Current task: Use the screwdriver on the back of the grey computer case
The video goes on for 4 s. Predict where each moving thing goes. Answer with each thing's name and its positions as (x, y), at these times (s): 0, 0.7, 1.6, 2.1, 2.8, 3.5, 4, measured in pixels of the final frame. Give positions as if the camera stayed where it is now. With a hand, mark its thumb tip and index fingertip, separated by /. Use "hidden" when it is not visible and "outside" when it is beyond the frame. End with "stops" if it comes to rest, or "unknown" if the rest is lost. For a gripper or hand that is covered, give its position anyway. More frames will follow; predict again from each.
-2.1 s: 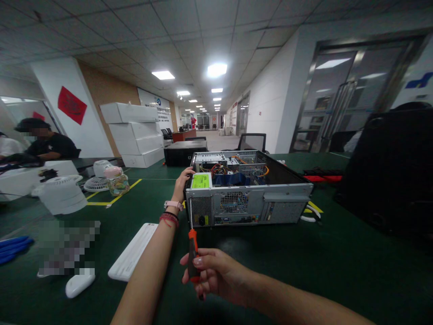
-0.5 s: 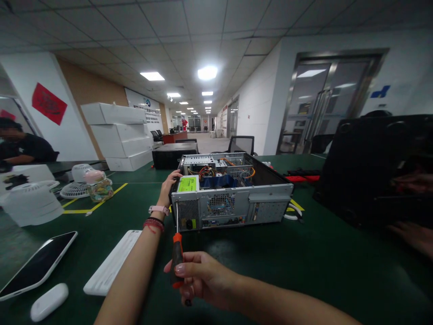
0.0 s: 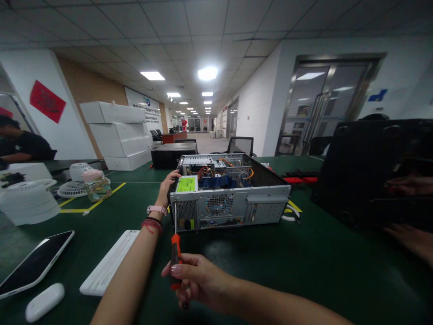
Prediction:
right hand: (172, 272)/(164, 273) (177, 281)/(161, 270) (171, 279)/(162, 267) (171, 277)/(166, 267) (174, 283)/(160, 266) (166, 281)/(163, 272) (175, 280)/(159, 271)

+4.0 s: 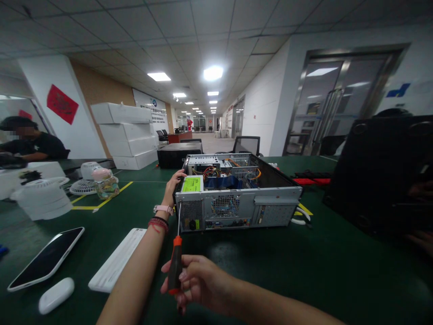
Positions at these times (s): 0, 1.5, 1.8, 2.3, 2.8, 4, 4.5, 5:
right hand: (181, 282)/(164, 272) (174, 283)/(165, 271) (178, 283)/(165, 263) (177, 272)/(175, 264) (178, 274)/(175, 265) (186, 263)/(167, 262) (178, 271)/(182, 267) (181, 265)/(173, 265)

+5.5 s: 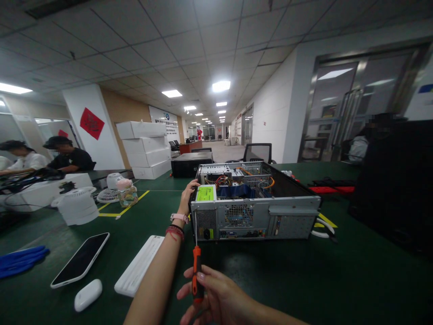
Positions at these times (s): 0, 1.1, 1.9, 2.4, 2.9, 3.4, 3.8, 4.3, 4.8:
orange and black screwdriver: (197, 259) (212, 262) (212, 259) (214, 258) (218, 255) (215, 255) (215, 256) (218, 257) (214, 257)
right hand: (199, 273)/(187, 277) (209, 278)/(204, 279) (208, 275)/(204, 276) (209, 271)/(207, 274) (213, 266)/(213, 272) (216, 279)/(207, 272) (214, 283)/(210, 277) (216, 283)/(209, 273) (213, 284)/(205, 274)

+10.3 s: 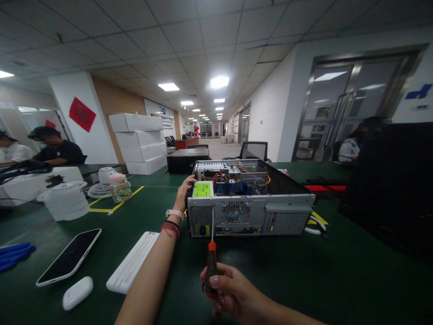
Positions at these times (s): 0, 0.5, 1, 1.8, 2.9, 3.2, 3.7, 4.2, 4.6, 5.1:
right hand: (210, 282)/(203, 277) (210, 282)/(203, 276) (211, 282)/(203, 276) (209, 280)/(208, 275) (210, 280)/(209, 275) (209, 281)/(209, 273) (217, 277)/(204, 272) (219, 276)/(202, 271) (219, 279)/(203, 271) (218, 283)/(202, 273)

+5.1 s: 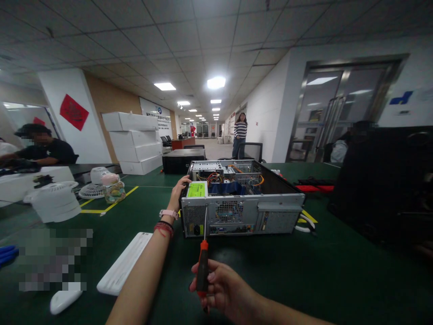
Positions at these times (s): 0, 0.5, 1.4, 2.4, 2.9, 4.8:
orange and black screwdriver: (204, 254) (201, 253) (209, 254) (210, 254) (212, 254) (213, 252)
right hand: (210, 280)/(195, 271) (205, 279)/(194, 270) (203, 273)/(205, 273) (209, 272)/(212, 273) (210, 270)/(214, 272) (215, 270)/(218, 274)

